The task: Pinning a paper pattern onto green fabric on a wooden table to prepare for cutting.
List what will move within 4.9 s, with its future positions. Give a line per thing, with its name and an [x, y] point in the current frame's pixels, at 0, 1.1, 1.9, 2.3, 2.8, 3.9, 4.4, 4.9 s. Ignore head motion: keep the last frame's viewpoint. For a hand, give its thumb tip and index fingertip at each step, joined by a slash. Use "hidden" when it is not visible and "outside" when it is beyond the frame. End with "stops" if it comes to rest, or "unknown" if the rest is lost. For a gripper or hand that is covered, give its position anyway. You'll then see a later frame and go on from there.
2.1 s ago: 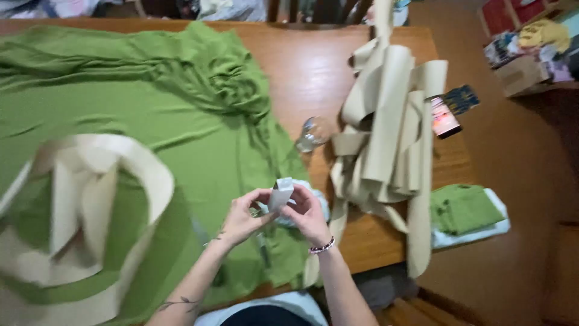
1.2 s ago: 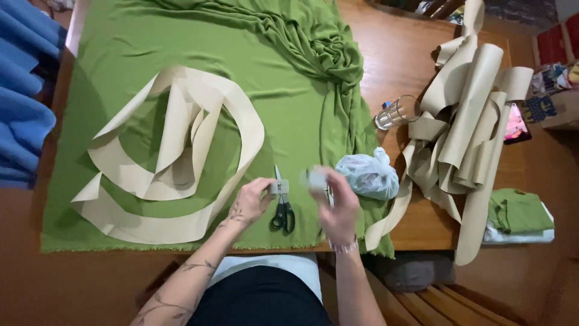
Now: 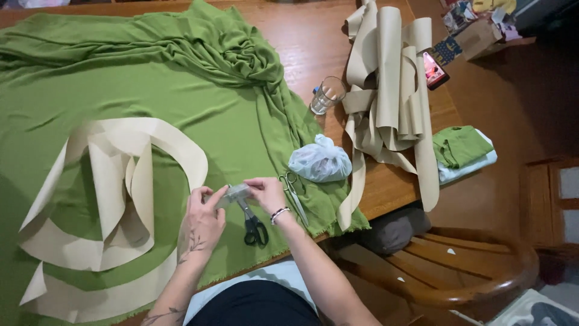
translucent plastic pin case cap: [234, 193] [245, 149] [245, 143] stops
left hand: [217, 211]/[225, 190] [245, 158]/[247, 145] [270, 180]/[250, 149] [258, 184]/[252, 173] [262, 202]/[259, 191] [270, 206]/[274, 183] [277, 199]/[277, 182] [267, 191]/[266, 173]
right hand: [246, 191]/[242, 182] [266, 142]/[267, 135] [271, 160]/[275, 156] [253, 180]/[255, 174] [257, 200]/[258, 193] [288, 199]/[289, 196] [284, 190]/[282, 189] [269, 181]/[269, 181]

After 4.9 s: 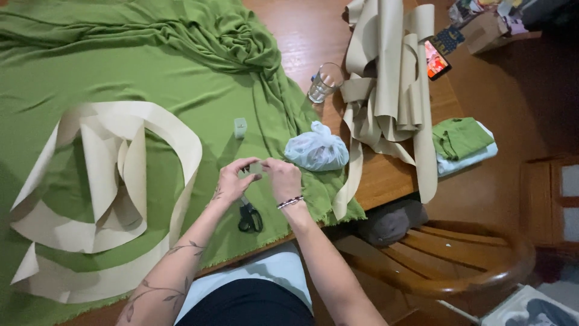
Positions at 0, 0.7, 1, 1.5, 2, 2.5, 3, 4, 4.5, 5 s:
clear plastic pin case with label: [254, 168] [238, 140] [246, 152] stops
beige spiral paper pattern: [107, 186] [107, 186] [107, 186] [107, 186] [112, 185] [95, 194] [84, 196] [84, 196] [84, 196] [92, 194]
left hand: [260, 178]/[259, 159] [263, 159]/[266, 153] [241, 190]/[237, 184] [149, 272]/[150, 261] [78, 287]/[60, 278] [73, 292]/[8, 261] [68, 292]/[4, 260] [62, 300]/[7, 261] [51, 284]/[7, 262] [35, 285]/[15, 270]
right hand: [263, 168]/[263, 167] [269, 176]/[271, 169] [240, 192]/[242, 184] [222, 214]/[219, 211] [223, 212]/[222, 210] [222, 211]/[222, 206] [214, 211]/[214, 206] [47, 233]/[42, 228] [43, 232]/[39, 230] [42, 232]/[41, 229]

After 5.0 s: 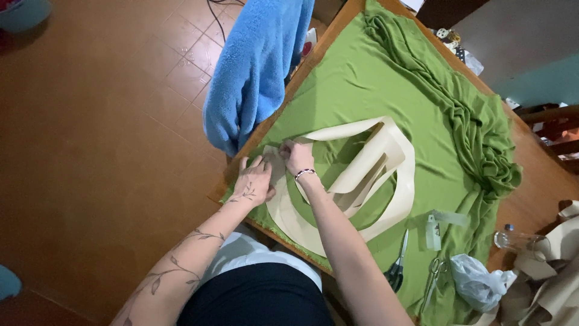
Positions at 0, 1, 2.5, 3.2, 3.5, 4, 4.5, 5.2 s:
left hand: [270, 189]/[268, 169] [272, 192]/[274, 159] [280, 212]/[279, 159] [281, 210]/[281, 205] [279, 210]/[281, 200] [278, 208]/[280, 201] [279, 207]/[280, 201] [273, 210]/[282, 205]
right hand: [280, 152]/[280, 149] [312, 195]/[313, 192] [338, 221]/[340, 218] [282, 213]/[283, 210] [278, 214]/[280, 213] [280, 210]/[281, 209] [280, 205]/[283, 203] [293, 229]/[300, 230]

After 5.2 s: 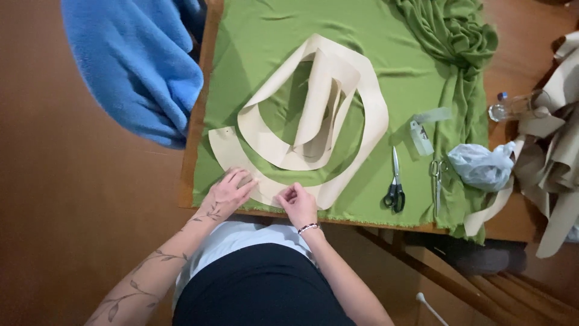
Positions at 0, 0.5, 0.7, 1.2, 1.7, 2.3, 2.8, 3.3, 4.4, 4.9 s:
clear plastic pin case with label: [421, 139] [421, 139] [421, 139] [421, 139] [421, 139] [428, 147] [419, 154] stops
left hand: [249, 190]/[255, 182] [257, 197]/[252, 181] [264, 197]/[267, 187] [299, 217]/[308, 201] [312, 220]/[312, 205] [315, 209]/[315, 208] [314, 210]/[314, 207] [313, 211]/[312, 206] [316, 211]/[296, 197] [319, 211]/[299, 198]
right hand: [278, 198]/[285, 196] [300, 210]/[313, 195] [300, 210]/[312, 194] [307, 205]/[314, 194] [416, 171]/[426, 165] [423, 162]/[430, 155] [419, 173]/[437, 154] [417, 163]/[421, 157] [425, 161]/[427, 159] [428, 165]/[431, 158]

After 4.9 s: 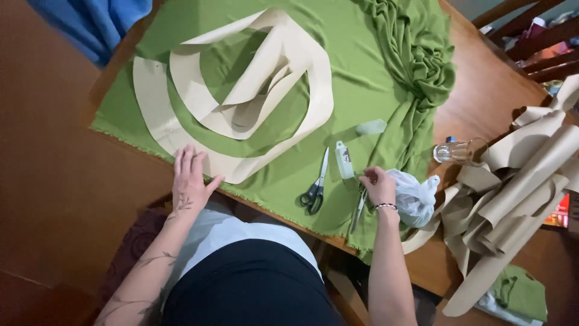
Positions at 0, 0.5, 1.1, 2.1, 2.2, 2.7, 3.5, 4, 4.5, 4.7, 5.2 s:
left hand: [223, 177]/[204, 154] [223, 178]/[206, 156] [223, 177]/[206, 158] [221, 177]/[211, 161] [217, 175]/[210, 162] [210, 177]/[212, 162] [219, 175]/[211, 169] [255, 178]/[261, 172] [257, 179]/[276, 174] stops
right hand: [360, 179]/[364, 173] [356, 182]/[357, 180] [319, 147]/[320, 143] [228, 166]/[228, 164] [227, 164]/[226, 163] [224, 164]/[229, 159] [263, 181]/[280, 159] [267, 180]/[281, 158] [334, 184]/[335, 177] [343, 185]/[352, 181] [352, 192]/[354, 187]

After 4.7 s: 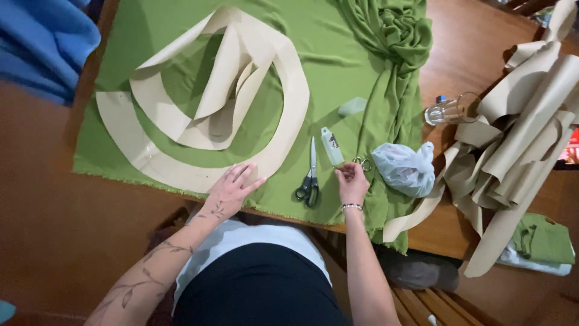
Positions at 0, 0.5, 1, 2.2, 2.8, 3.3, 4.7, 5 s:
left hand: [246, 187]/[262, 180] [250, 187]/[263, 179] [257, 186]/[263, 179] [258, 179]/[256, 178] [265, 175]/[262, 174] [257, 180]/[265, 167] [258, 177]/[283, 161] [264, 165]/[282, 153]
right hand: [335, 172]/[343, 166] [345, 178]/[347, 172] [274, 171]/[271, 168] [268, 174]/[268, 167] [333, 170]/[341, 167] [338, 169]/[340, 167] [329, 168]/[331, 167] [329, 169]/[332, 170]

